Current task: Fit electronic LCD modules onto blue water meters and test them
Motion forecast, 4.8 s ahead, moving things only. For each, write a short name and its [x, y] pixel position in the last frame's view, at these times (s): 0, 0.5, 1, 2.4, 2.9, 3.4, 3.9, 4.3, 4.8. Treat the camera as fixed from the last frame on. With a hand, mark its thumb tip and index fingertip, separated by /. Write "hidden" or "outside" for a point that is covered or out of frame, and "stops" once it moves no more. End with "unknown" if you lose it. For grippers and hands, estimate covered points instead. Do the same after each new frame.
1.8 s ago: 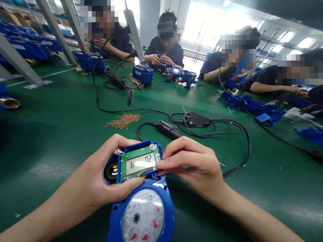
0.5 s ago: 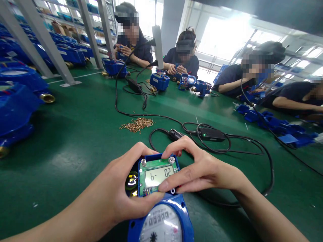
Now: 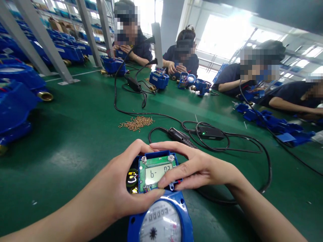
blue water meter with white dial: [159, 203] [159, 201] [159, 205] [154, 209] [156, 213] [160, 211] [157, 211] [147, 222] [148, 218]
left hand: [160, 182]/[155, 157] [149, 194]/[153, 156] [162, 182]/[163, 154] [156, 186]/[159, 154] [153, 185]/[171, 157] [163, 185]/[168, 161] [146, 188]/[136, 152] [143, 190]/[141, 193] [161, 190]/[152, 191]
right hand: [180, 196]/[162, 189] [181, 191]/[164, 191] [177, 190]/[162, 188] [169, 185]/[160, 186] [171, 185]/[161, 188] [172, 186]/[161, 187] [174, 188]/[168, 194] [174, 184]/[169, 188] [174, 183]/[168, 187]

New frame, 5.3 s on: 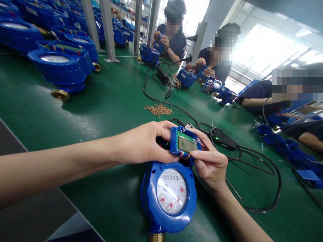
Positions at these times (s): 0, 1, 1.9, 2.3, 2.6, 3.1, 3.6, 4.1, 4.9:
left hand: [179, 161]/[182, 161] [175, 151]/[174, 156] [161, 143]/[168, 142] [168, 156]/[169, 137] [177, 155]/[188, 115] [180, 155]/[194, 120] [178, 155]/[197, 119] [179, 154]/[199, 121] [179, 156]/[202, 124]
right hand: [193, 158]/[191, 157] [191, 161]/[198, 161] [191, 158]/[195, 158] [187, 159]/[192, 158] [186, 159]/[191, 158] [187, 162]/[192, 158] [186, 160]/[191, 158] [185, 159]/[192, 158] [185, 160]/[190, 156]

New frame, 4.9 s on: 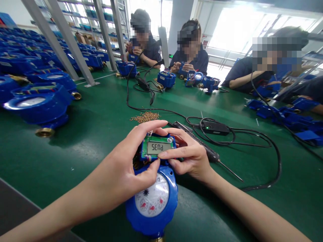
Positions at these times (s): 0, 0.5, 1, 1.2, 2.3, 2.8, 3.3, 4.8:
left hand: [157, 158]/[167, 123] [148, 162]/[156, 121] [157, 158]/[156, 123] [154, 156]/[154, 129] unknown

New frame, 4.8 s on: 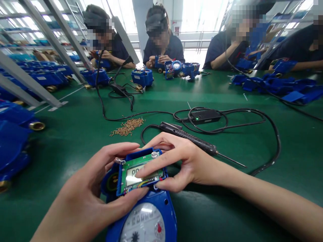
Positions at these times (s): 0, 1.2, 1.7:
LCD module with green circuit board in blue tray: [140, 173] [134, 173] [134, 173]
right hand: [154, 189]/[139, 177] [134, 159]/[121, 154] [157, 168]/[129, 147]

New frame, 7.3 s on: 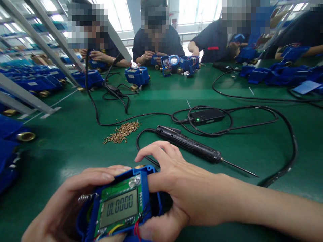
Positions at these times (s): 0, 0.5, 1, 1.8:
blue water meter with white dial: [127, 234] outside outside outside
left hand: [118, 226]/[108, 179] [124, 214]/[109, 179] [130, 214]/[111, 178] [131, 214]/[116, 175]
right hand: [141, 241]/[144, 204] [155, 218]/[145, 181] outside/[122, 218] [131, 205]/[123, 176]

